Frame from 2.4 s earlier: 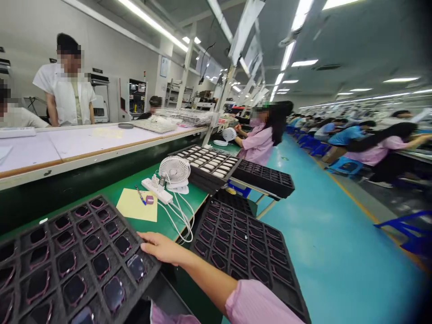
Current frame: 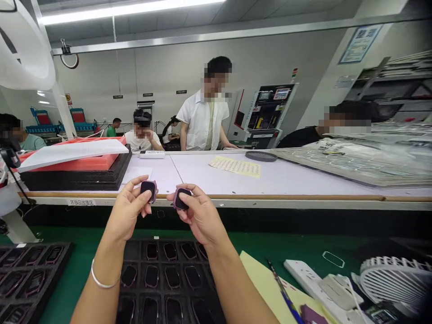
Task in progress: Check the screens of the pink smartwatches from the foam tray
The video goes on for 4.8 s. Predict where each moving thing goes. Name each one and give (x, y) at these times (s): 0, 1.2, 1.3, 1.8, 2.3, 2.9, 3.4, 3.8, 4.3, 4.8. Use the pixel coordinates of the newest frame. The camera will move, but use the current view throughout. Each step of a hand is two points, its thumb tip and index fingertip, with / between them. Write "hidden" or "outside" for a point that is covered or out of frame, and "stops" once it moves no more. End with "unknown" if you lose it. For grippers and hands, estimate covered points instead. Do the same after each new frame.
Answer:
pink smartwatch: (148, 191) (154, 202) (154, 201) (154, 202) (152, 201) (153, 204) (153, 204) (153, 204) (154, 204) (159, 199)
pink smartwatch: (182, 198) (177, 200) (177, 199) (179, 203) (178, 204) (179, 205) (179, 205) (180, 206) (181, 207) (184, 201)
left hand: (155, 190)/(147, 179) (164, 202)/(155, 188) (165, 203)/(155, 189) (165, 204)/(157, 190) (164, 202)/(155, 188) (165, 205)/(156, 189) (165, 205)/(156, 190) (166, 206)/(156, 190) (167, 206)/(156, 190) (165, 196)/(159, 186)
right hand: (176, 192)/(177, 189) (183, 198)/(173, 184) (184, 198)/(173, 185) (186, 201)/(173, 187) (186, 203)/(173, 188) (186, 204)/(176, 190) (187, 205)/(177, 191) (188, 207)/(177, 192) (188, 207)/(179, 193) (191, 194)/(179, 188)

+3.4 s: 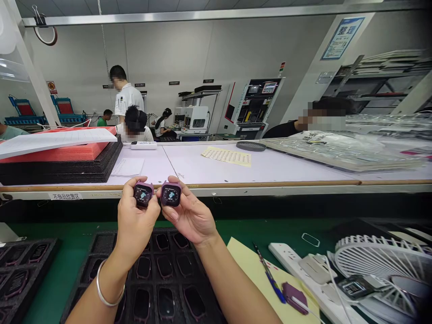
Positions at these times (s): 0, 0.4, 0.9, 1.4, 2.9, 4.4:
pink smartwatch: (142, 194) (143, 195) (143, 195) (149, 189) (154, 190) (155, 192)
left hand: (156, 195)/(145, 180) (156, 196)/(146, 179) (157, 196)/(146, 180) (155, 185)/(149, 176) (160, 194)/(154, 175) (158, 196)/(155, 175)
right hand: (179, 194)/(168, 180) (179, 195)/(169, 181) (179, 195)/(170, 182) (183, 182)/(171, 177) (182, 191)/(172, 176) (186, 190)/(174, 177)

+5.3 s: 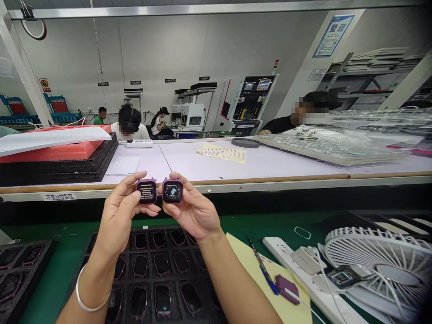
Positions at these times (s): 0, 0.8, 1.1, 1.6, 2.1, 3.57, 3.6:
left hand: (142, 189)/(145, 174) (138, 186)/(144, 174) (146, 189)/(145, 171) (151, 193)/(149, 177) (152, 193)/(151, 178) (150, 188)/(154, 182) (150, 189)/(154, 182)
right hand: (180, 188)/(168, 176) (177, 186)/(166, 175) (174, 184)/(164, 173) (168, 193)/(165, 177) stops

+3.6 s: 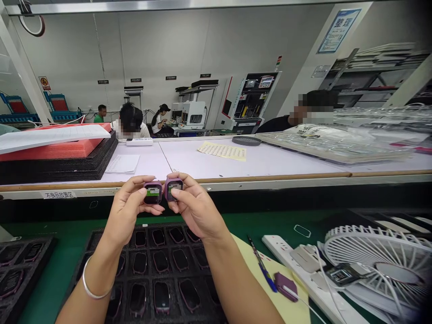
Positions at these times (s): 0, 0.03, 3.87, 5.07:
pink smartwatch: (153, 193) (152, 193) (144, 217) hidden
pink smartwatch: (173, 190) (173, 190) (208, 203) hidden
left hand: (149, 186)/(154, 180) (150, 187)/(154, 180) (151, 244)/(146, 198) unknown
right hand: (170, 188)/(168, 178) (170, 189)/(168, 178) (245, 219)/(180, 181) unknown

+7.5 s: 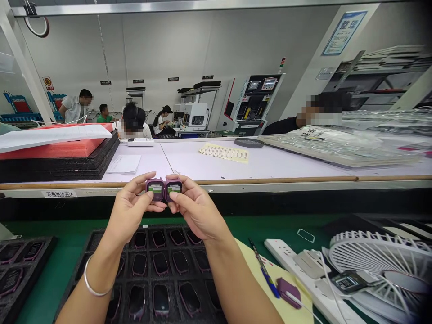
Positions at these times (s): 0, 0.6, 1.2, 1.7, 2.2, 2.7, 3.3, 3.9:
pink smartwatch: (155, 190) (153, 186) (147, 153) stops
pink smartwatch: (173, 191) (170, 187) (164, 153) (163, 156) stops
left hand: (157, 192)/(155, 174) (151, 190)/(152, 171) (146, 160)/(146, 140) (146, 160)/(146, 143) (151, 160)/(148, 145) (153, 162)/(145, 145) stops
right hand: (168, 194)/(167, 179) (172, 186)/(166, 176) (168, 145)/(161, 144) (166, 146)/(160, 147) (167, 149)/(158, 148) (164, 164)/(158, 149) (161, 166)/(159, 149) (165, 169)/(160, 149)

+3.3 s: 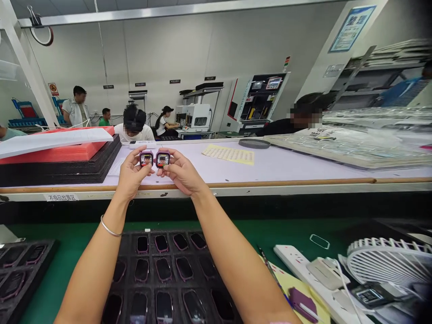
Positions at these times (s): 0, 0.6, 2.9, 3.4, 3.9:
pink smartwatch: (146, 159) (147, 159) hidden (129, 226) (123, 236)
pink smartwatch: (163, 159) (163, 160) hidden (155, 229) (146, 236)

